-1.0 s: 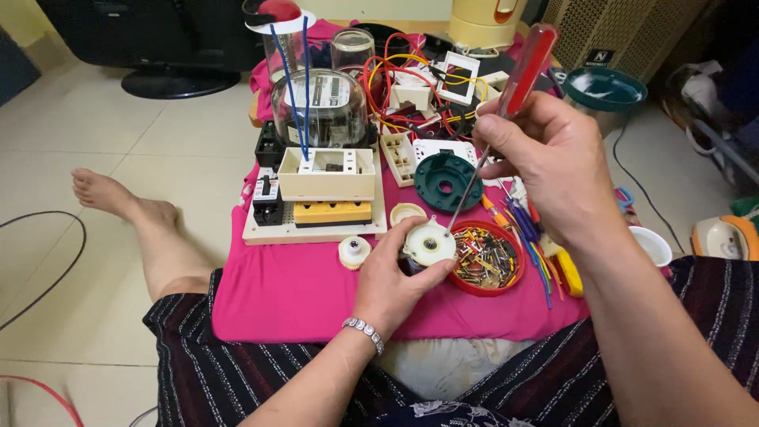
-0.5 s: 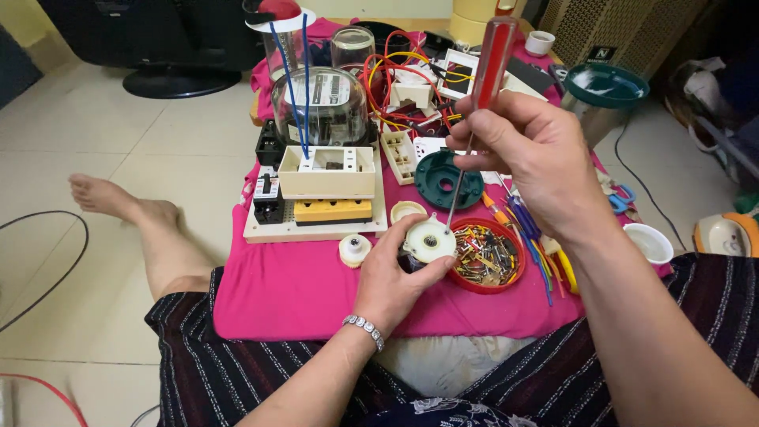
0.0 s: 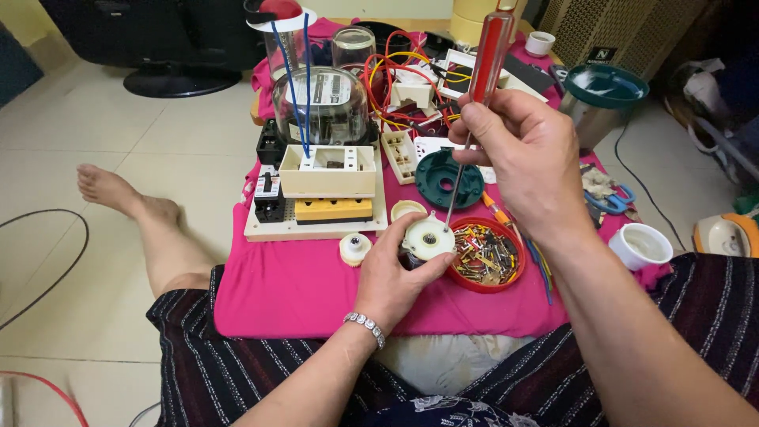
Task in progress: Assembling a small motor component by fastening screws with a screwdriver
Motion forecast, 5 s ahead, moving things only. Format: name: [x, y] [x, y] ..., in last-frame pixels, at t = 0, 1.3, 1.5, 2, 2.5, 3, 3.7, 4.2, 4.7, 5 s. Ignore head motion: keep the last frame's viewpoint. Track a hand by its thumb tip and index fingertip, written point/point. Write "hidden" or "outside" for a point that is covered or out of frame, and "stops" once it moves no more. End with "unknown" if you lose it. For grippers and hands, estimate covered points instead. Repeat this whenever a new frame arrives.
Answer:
red-handled screwdriver: [476, 109] [486, 131] [484, 131] [467, 132] [454, 133] [461, 135] [472, 131] [479, 132] [450, 134] [456, 131]
right hand: [468, 107]/[459, 105] [484, 123]/[480, 114] [483, 123]/[479, 117] [453, 137]/[461, 107] [443, 148]/[457, 126] [448, 139]/[459, 118] [477, 127]/[452, 97] [474, 126]/[453, 101] [464, 134]/[442, 110] [453, 140]/[460, 111]

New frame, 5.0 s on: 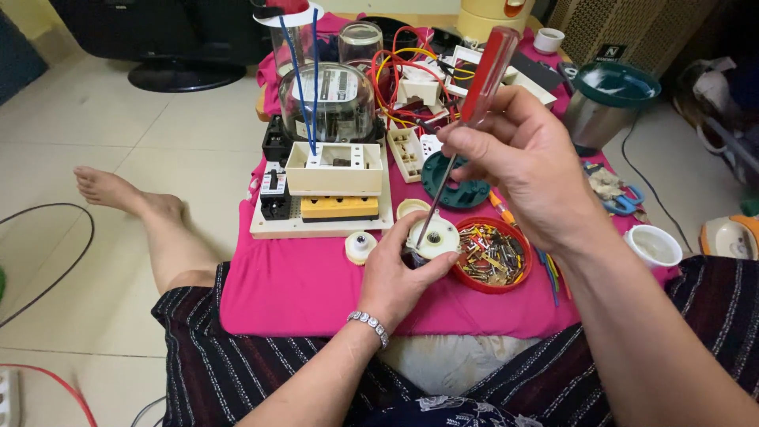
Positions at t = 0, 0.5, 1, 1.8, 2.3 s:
right hand: [460, 137]/[467, 108] [451, 139]/[452, 115] [453, 136]/[451, 111] [467, 139]/[446, 107] [454, 151]/[447, 126]

